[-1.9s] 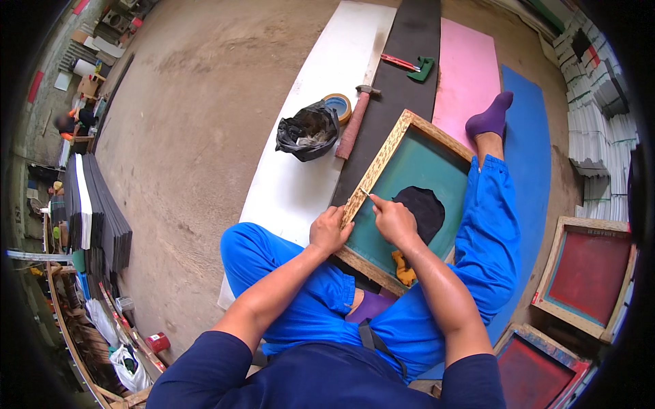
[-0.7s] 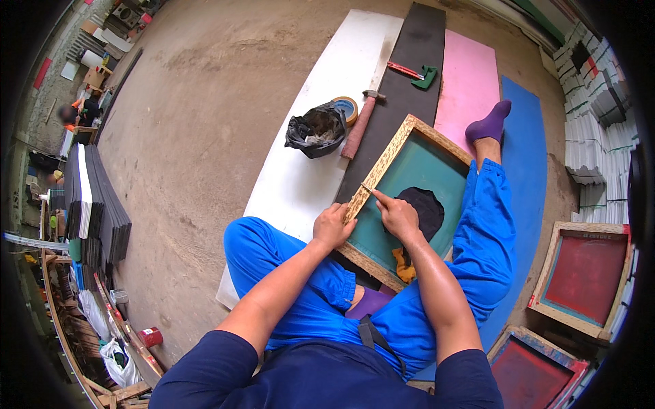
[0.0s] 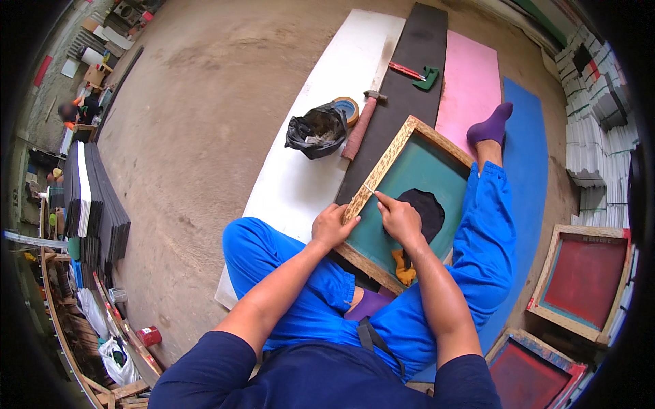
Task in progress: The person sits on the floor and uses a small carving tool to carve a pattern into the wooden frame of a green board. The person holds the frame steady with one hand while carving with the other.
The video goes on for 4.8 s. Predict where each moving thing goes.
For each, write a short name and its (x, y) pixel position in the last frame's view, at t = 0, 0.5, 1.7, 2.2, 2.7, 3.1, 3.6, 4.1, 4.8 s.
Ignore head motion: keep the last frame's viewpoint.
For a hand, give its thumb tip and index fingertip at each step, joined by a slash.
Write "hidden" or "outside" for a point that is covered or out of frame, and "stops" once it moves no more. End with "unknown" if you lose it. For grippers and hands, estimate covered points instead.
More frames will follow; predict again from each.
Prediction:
small red-handled carving tool: (375, 193) (347, 177) (375, 196) stops
left hand: (356, 218)/(347, 203) (336, 163)/(338, 166) (353, 225)/(344, 207) stops
right hand: (380, 204)/(377, 193) (351, 190)/(348, 177) (381, 206)/(378, 195) (379, 208)/(378, 197) (379, 216)/(374, 198) (381, 207)/(378, 195) (383, 208)/(380, 196) stops

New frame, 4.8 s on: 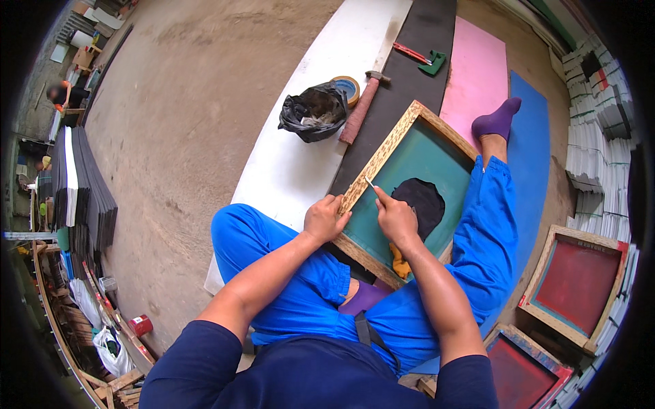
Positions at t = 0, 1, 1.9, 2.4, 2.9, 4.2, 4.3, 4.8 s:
right hand: (378, 200)/(377, 188) (380, 195)/(375, 184) (384, 191)/(381, 180) (382, 195)/(380, 182) (379, 191)/(378, 182) (380, 189)/(379, 175) (382, 190)/(379, 179) (384, 187)/(383, 174)

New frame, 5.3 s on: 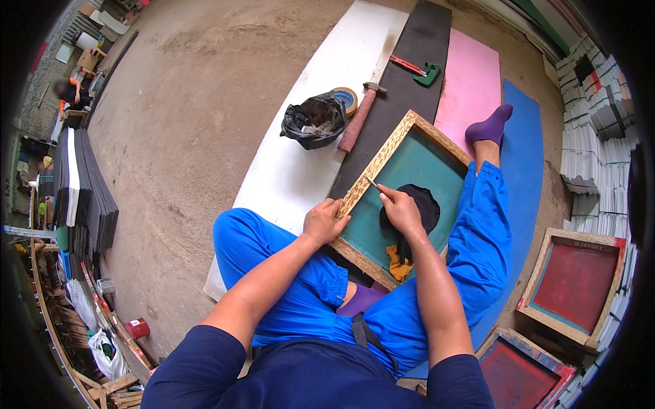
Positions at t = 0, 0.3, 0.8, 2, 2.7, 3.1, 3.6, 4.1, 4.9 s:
right hand: (383, 195)/(380, 184) (382, 198)/(381, 188) (382, 200)/(380, 190) (380, 189)/(371, 186) (379, 203)/(378, 191) (376, 203)/(375, 191) (379, 198)/(379, 186) (379, 206)/(377, 195) (377, 209)/(376, 197)

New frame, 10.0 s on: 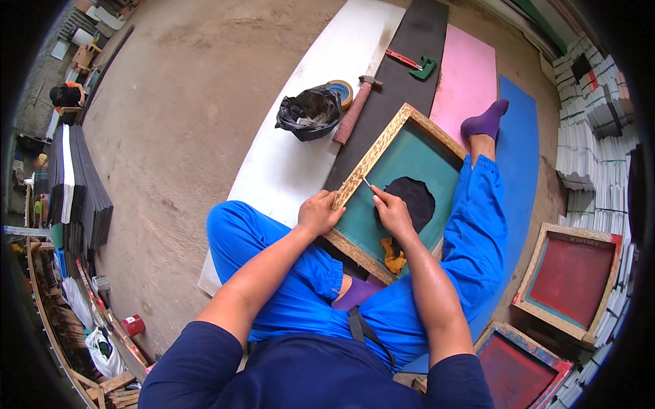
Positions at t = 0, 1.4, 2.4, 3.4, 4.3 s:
small red-handled carving tool: (370, 186) (374, 174) (372, 174) (375, 171) (374, 168)
right hand: (374, 198)/(377, 188) (381, 181)/(376, 169) (377, 185)/(372, 174) (380, 180)/(377, 170) (382, 181)/(379, 170)

